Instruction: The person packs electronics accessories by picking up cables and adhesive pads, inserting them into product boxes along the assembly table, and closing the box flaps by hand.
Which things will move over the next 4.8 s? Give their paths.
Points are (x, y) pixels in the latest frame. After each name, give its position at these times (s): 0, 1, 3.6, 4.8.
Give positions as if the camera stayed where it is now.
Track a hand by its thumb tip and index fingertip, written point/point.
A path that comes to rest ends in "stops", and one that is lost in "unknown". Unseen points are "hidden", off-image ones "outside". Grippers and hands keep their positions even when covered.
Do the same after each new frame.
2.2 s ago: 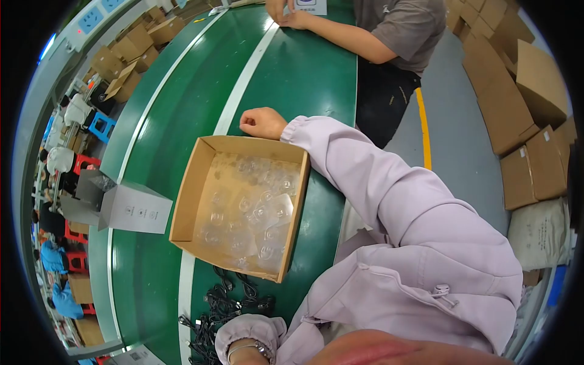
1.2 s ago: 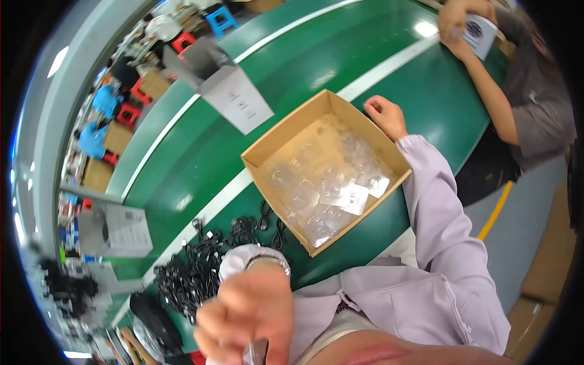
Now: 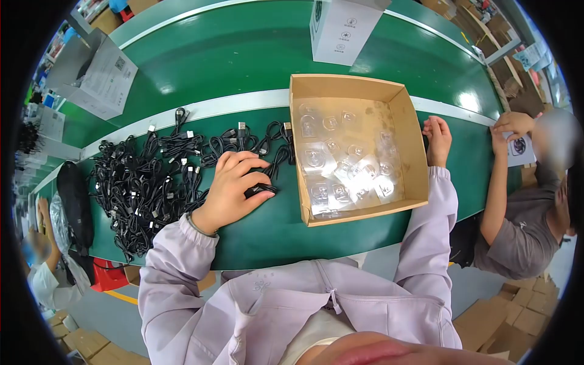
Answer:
coiled black USB cable: (260, 190) (259, 200) hidden (261, 207)
right hand: (432, 118)/(429, 117) (431, 118)/(428, 117) (431, 118)/(429, 117) (416, 126)/(414, 126)

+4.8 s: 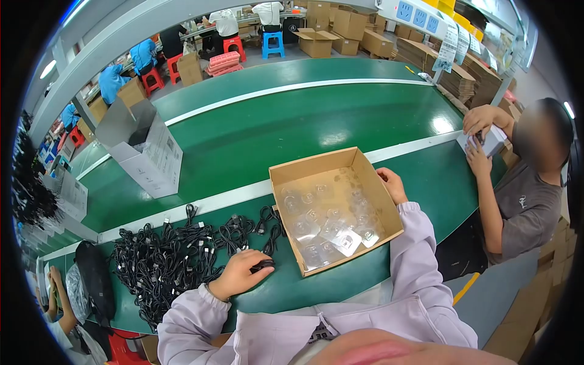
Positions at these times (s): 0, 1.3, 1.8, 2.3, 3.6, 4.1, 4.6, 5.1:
coiled black USB cable: (262, 266) hidden (264, 268) hidden (265, 266) (264, 266) (251, 280) (251, 280)

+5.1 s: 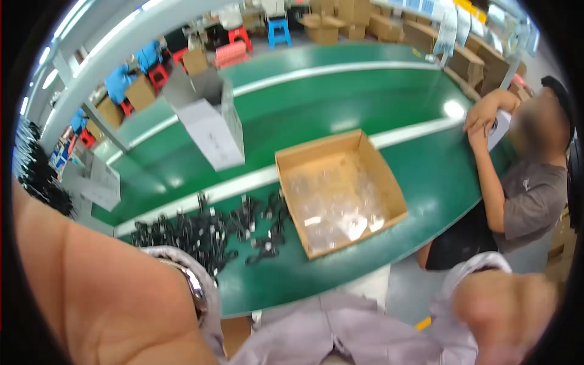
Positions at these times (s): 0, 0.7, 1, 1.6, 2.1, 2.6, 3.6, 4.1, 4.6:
coiled black USB cable: hidden hidden hidden (246, 209) (250, 212) (254, 214) (309, 128) (266, 96) hidden
clear adhesive pad: hidden hidden hidden hidden hidden (324, 194) (314, 119) hidden hidden

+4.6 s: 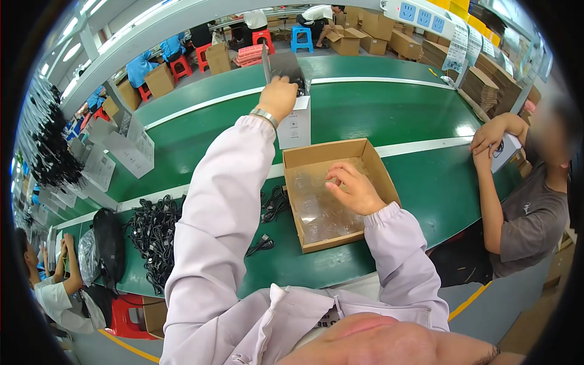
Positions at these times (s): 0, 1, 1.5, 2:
left hand: (291, 91)/(296, 86) (207, 174)/(203, 128) (171, 294)/(157, 308) (144, 284)/(143, 301)
right hand: (330, 187)/(331, 179) (329, 204)/(331, 202) (329, 202)/(332, 197) unknown

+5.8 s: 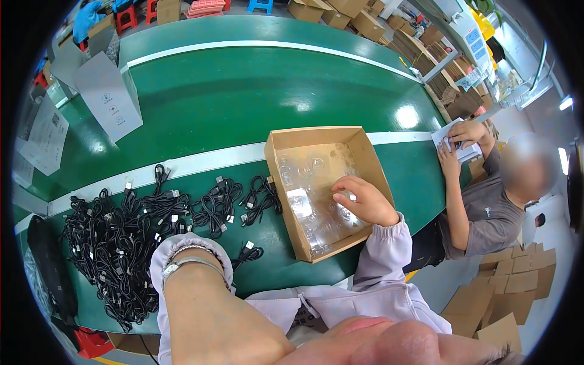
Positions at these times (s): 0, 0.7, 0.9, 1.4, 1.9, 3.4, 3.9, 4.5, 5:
coiled black USB cable: (247, 255) (247, 255) (247, 255) (255, 255) (262, 256) (360, 158) (328, 162) hidden hidden
clear adhesive pad: hidden hidden hidden hidden (325, 227) (358, 172) (339, 172) hidden hidden
left hand: outside outside outside (351, 293)/(359, 272) (266, 264)/(267, 246) (354, 170)/(372, 147) (322, 179)/(347, 161) (185, 36)/(185, 23) (198, 37)/(204, 22)

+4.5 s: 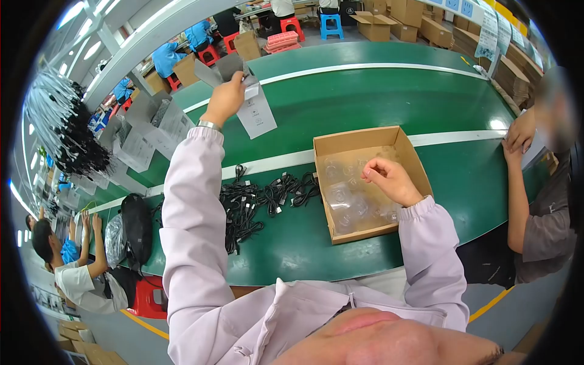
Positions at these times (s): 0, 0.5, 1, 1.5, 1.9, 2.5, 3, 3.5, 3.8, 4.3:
left hand: (240, 80)/(239, 72) (252, 78)/(255, 67) (266, 85)/(257, 69) (306, 161)/(301, 138) (316, 177)/(319, 166) (316, 177)/(318, 171) (315, 177)/(317, 171) (308, 180)/(311, 173) (304, 183)/(308, 175) (301, 184)/(304, 177)
right hand: (367, 171)/(365, 173) (363, 181)/(364, 181) (363, 191)/(366, 191) (363, 198)/(363, 191) (370, 204)/(368, 197) (375, 185)/(371, 181) (373, 182)/(372, 171) outside unknown

